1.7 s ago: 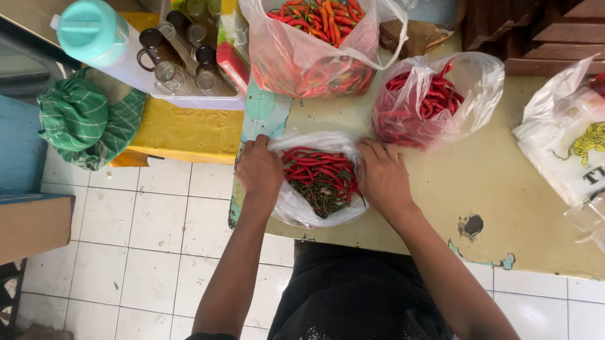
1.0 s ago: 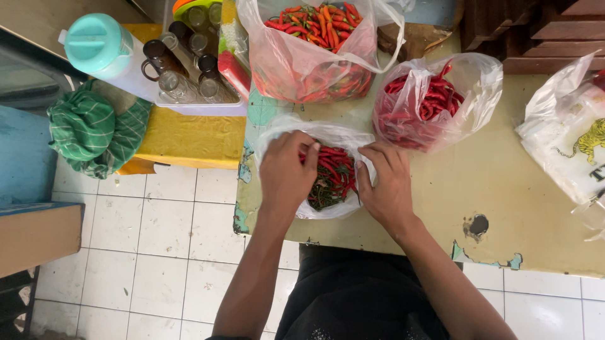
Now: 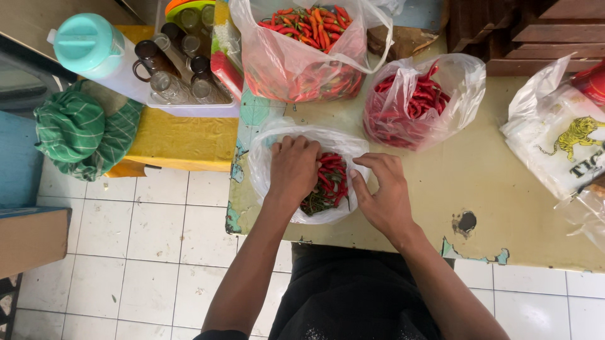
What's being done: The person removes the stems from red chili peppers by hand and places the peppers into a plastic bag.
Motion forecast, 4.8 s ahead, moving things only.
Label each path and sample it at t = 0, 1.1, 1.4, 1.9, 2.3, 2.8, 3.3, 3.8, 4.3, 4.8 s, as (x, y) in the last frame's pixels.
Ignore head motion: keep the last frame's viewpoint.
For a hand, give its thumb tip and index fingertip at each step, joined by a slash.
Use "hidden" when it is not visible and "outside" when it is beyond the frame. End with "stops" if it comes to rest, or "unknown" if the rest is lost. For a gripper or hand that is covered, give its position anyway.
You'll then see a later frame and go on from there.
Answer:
red chili pepper: hidden (340, 172) (336, 175) (348, 169) (383, 166) (430, 100) hidden hidden hidden hidden
red chili pepper: hidden hidden hidden hidden hidden hidden (319, 174) (345, 175) (405, 143) (433, 98)
left hand: (319, 164)/(316, 158) (327, 176)/(324, 170) (324, 176)/(321, 173) (303, 175)/(304, 174) (301, 179)/(293, 179) (300, 179)/(293, 176) (308, 171)/(306, 166) (342, 180)/(336, 177) (293, 170)/(292, 159) (295, 168)/(292, 164)
right hand: (352, 172)/(355, 160) (336, 177)/(337, 165) (333, 181)/(333, 171) (350, 174)/(345, 172) (390, 166)/(389, 158) (432, 109)/(435, 101) (363, 171)/(364, 157) (351, 183)/(349, 177) (408, 150)/(412, 145) (441, 111)/(441, 98)

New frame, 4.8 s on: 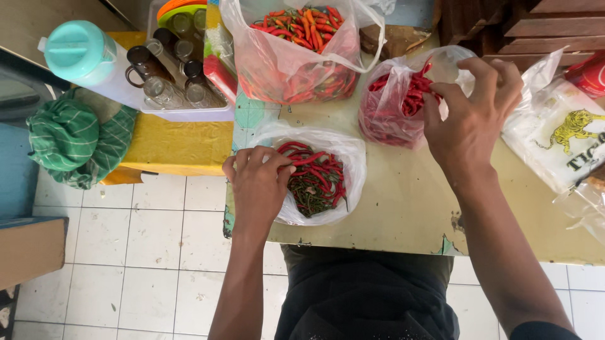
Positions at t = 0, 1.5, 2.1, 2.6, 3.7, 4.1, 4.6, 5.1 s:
red chili pepper: hidden (327, 184) (355, 174) (393, 160) hidden hidden hidden hidden
red chili pepper: hidden hidden hidden hidden (333, 168) (341, 171) (350, 174) (394, 160)
left hand: (292, 168)/(288, 164) (314, 182)/(316, 181) (295, 175)/(295, 170) (302, 171)/(299, 168) (312, 173)/(310, 168) (324, 178)/(321, 172) (319, 171)/(319, 164) (324, 187)/(315, 172)
right hand: (435, 105)/(436, 93) (326, 193)/(328, 179) (349, 184)/(351, 173) (386, 167)/(391, 156) (372, 153)/(374, 138) (343, 179)/(341, 165) (349, 182)/(346, 173) (390, 167)/(392, 154)

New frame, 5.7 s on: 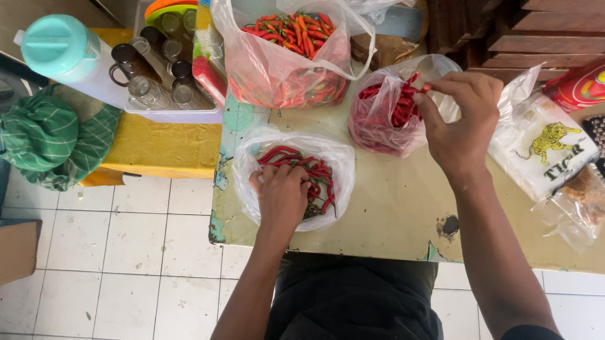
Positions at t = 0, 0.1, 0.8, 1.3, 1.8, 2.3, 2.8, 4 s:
red chili pepper: hidden hidden hidden (332, 174) (334, 189) (356, 186) (394, 155) hidden
left hand: (307, 183)/(306, 180) (306, 180)/(305, 178) (304, 171)/(302, 167) (326, 177)/(322, 169) (322, 189)/(321, 187) (302, 184)/(308, 180) (334, 189)/(334, 181) (326, 181)/(322, 173)
right hand: (421, 100)/(429, 90) (417, 99)/(419, 92) (381, 160)/(384, 151) (332, 182)/(335, 171) (334, 190)/(333, 181) (361, 182)/(354, 181) (403, 162)/(402, 155) (338, 186)/(339, 164)

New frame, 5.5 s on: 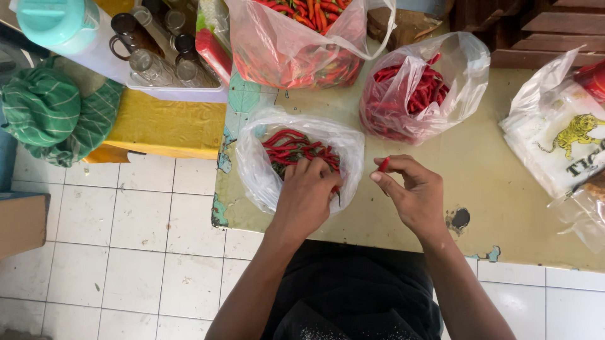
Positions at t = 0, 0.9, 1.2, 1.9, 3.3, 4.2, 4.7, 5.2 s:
red chili pepper: (384, 164) (452, 102) (429, 83) hidden hidden hidden hidden hidden
red chili pepper: hidden (333, 188) (343, 185) (338, 185) (353, 168) (427, 145) (436, 74) hidden
left hand: (328, 191)/(337, 185) (323, 177)/(320, 174) (321, 175)/(318, 171) (323, 178)/(322, 171) (302, 175)/(303, 166) (317, 183)/(309, 183) (325, 175)/(316, 169) (324, 172)/(316, 162)
right hand: (376, 177)/(378, 166) (437, 106)/(454, 103) (423, 89)/(431, 72) (330, 191)/(331, 173) (357, 165)/(349, 163) (452, 149)/(452, 139) (443, 83)/(449, 76) (426, 90)/(423, 79)

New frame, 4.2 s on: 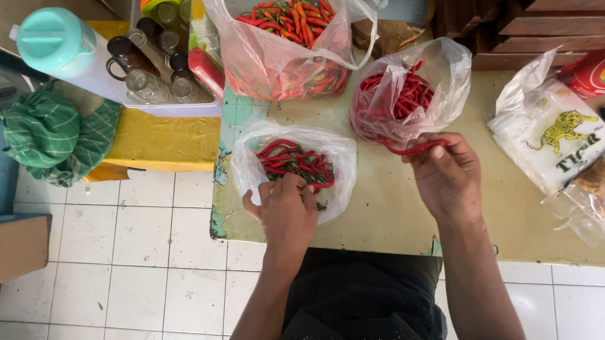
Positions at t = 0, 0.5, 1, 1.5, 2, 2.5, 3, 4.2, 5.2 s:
red chili pepper: (414, 148) (419, 80) hidden hidden hidden hidden hidden hidden hidden
red chili pepper: hidden (326, 185) (334, 188) (340, 178) (345, 174) (339, 178) (342, 191) (416, 98) hidden
left hand: (311, 190)/(304, 190) (317, 182)/(308, 177) (316, 179)/(308, 170) (336, 183)/(330, 172) (336, 184)/(328, 173) (326, 183)/(325, 180) (320, 190)/(324, 186) (320, 192)/(315, 191) (325, 184)/(318, 179)
right hand: (439, 151)/(438, 141) (426, 88)/(431, 81) (410, 96)/(407, 85) (345, 188)/(344, 172) (349, 185)/(347, 170) (345, 186)/(342, 171) (349, 193)/(342, 195) (416, 109)/(422, 101) (329, 186)/(329, 175)

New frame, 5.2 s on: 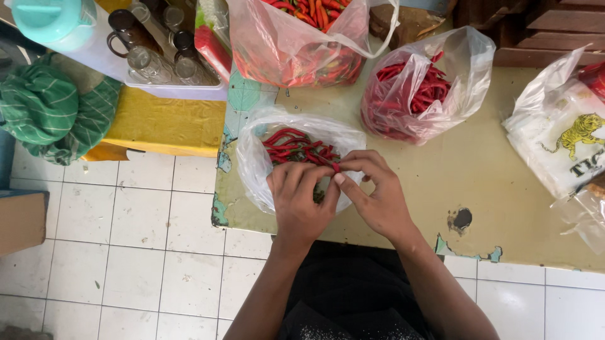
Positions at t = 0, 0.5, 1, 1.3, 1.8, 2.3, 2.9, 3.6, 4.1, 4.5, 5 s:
red chili pepper: (337, 168) (341, 169) (342, 171) (348, 169) (378, 159) (431, 125) hidden hidden hidden hidden hidden
red chili pepper: hidden hidden hidden hidden hidden hidden (316, 152) (355, 177) (441, 124) (437, 79) hidden
left hand: (336, 177)/(330, 170) (335, 172)/(328, 162) (331, 171)/(330, 168) (324, 166)/(326, 166) (325, 165)/(330, 159) (325, 160)/(326, 152) (314, 157)/(314, 150) (352, 182)/(349, 176) (306, 168)/(318, 157) (313, 160)/(313, 153) (328, 158)/(325, 151)
right hand: (340, 178)/(340, 167) (347, 175)/(341, 173) (342, 180)/(346, 168) (349, 177)/(347, 166) (380, 167)/(377, 160) (428, 133)/(432, 126) (431, 101)/(435, 85) (366, 181)/(365, 175) (441, 133)/(452, 129) (434, 88)/(441, 84) (394, 144)/(399, 131)

